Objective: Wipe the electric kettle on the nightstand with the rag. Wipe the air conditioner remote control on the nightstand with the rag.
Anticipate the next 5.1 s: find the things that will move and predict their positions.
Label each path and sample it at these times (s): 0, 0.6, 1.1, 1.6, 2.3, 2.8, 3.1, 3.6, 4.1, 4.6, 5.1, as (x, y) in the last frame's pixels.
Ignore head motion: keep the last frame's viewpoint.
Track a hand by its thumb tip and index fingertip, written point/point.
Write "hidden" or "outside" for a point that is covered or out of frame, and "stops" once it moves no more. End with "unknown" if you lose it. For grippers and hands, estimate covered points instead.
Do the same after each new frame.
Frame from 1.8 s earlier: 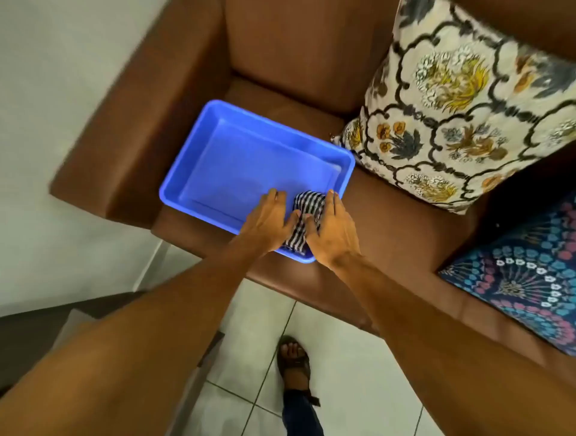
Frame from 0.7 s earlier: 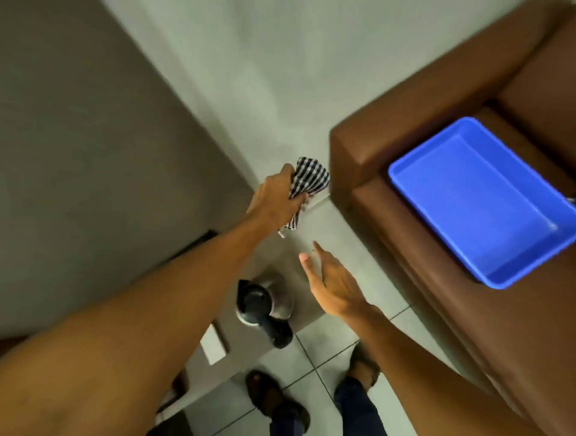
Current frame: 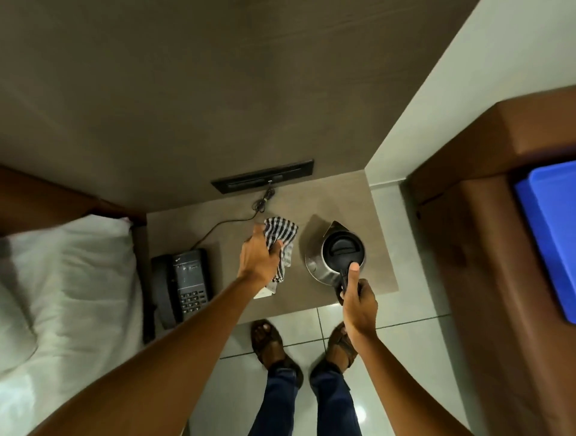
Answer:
black-and-white checkered rag: (280, 241) (308, 215) (352, 247) (331, 208) (354, 226) (345, 237) (341, 192) (299, 204) (270, 234) (231, 236) (206, 253)
steel electric kettle: (336, 254) (355, 233) (342, 238) (351, 237) (342, 233) (354, 214) (350, 211) (348, 229) (337, 247) (330, 247) (330, 247)
white air conditioner remote: (264, 288) (264, 288) (264, 288) (264, 288) (264, 288) (264, 288) (264, 288) (264, 288) (264, 288) (264, 288) (255, 266)
left hand: (278, 242)/(266, 229) (308, 245)/(313, 221) (336, 282)/(361, 267) (326, 240)/(343, 216) (345, 260)/(363, 240) (338, 269)/(354, 248) (339, 233)/(356, 204) (288, 230)/(290, 205) (263, 259)/(262, 236) (227, 262)/(226, 238) (200, 276)/(197, 255)
right hand: (355, 266)/(341, 290) (401, 241)/(384, 251) (396, 244)/(376, 251) (397, 241)/(383, 254) (395, 241)/(377, 248) (405, 228)/(381, 226) (396, 223)/(381, 235) (391, 234)/(372, 246) (365, 252)/(349, 251) (355, 311)/(345, 317) (240, 274)/(265, 254)

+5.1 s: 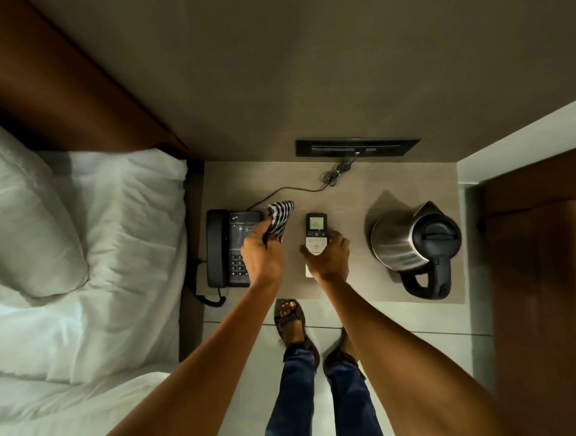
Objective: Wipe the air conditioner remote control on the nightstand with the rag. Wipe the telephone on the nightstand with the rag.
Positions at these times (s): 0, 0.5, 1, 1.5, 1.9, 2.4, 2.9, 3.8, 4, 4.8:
black-and-white checkered rag: (279, 218) (286, 204) (320, 198) (324, 191) (314, 217) (317, 248) (318, 225) (286, 254) (285, 255) (281, 254)
white air conditioner remote: (316, 243) (314, 239) (325, 240) (326, 241) (320, 238) (322, 226) (323, 220) (324, 241) (320, 245) (314, 244)
left hand: (269, 241)/(268, 218) (275, 226)/(279, 206) (312, 227)/(329, 211) (315, 219)/(326, 200) (300, 233)/(312, 224) (314, 271)/(327, 263) (314, 263)/(329, 245) (277, 274)/(284, 255) (274, 274)/(282, 256) (268, 270)/(276, 253)
right hand: (301, 248)/(329, 232) (296, 249)/(316, 229) (335, 215)/(312, 213) (335, 222)/(308, 219) (336, 222)/(305, 224) (339, 214)/(303, 223) (337, 213)/(308, 216) (337, 224)/(321, 233) (325, 231)/(316, 239) (317, 245)/(331, 237)

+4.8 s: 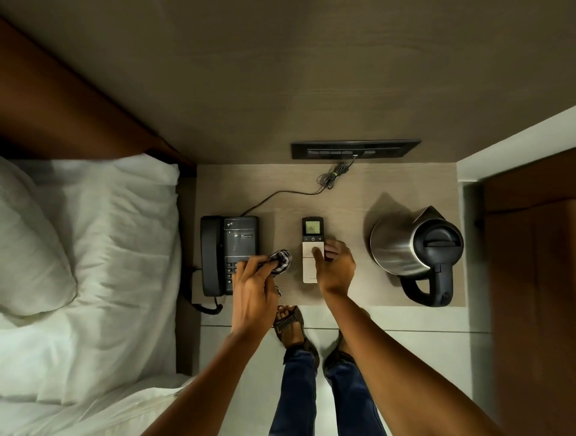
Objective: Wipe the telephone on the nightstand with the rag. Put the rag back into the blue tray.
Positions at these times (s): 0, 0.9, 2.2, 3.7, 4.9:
black-and-white checkered rag: (279, 263) (231, 255) (235, 220) (244, 293) outside
left hand: (265, 280)/(274, 262) (238, 283)/(245, 261) (243, 250)/(245, 229) (242, 313)/(253, 297) outside
right hand: (315, 251)/(329, 242) (253, 259)/(260, 231) (258, 258)/(263, 240) (255, 257)/(260, 241) outside

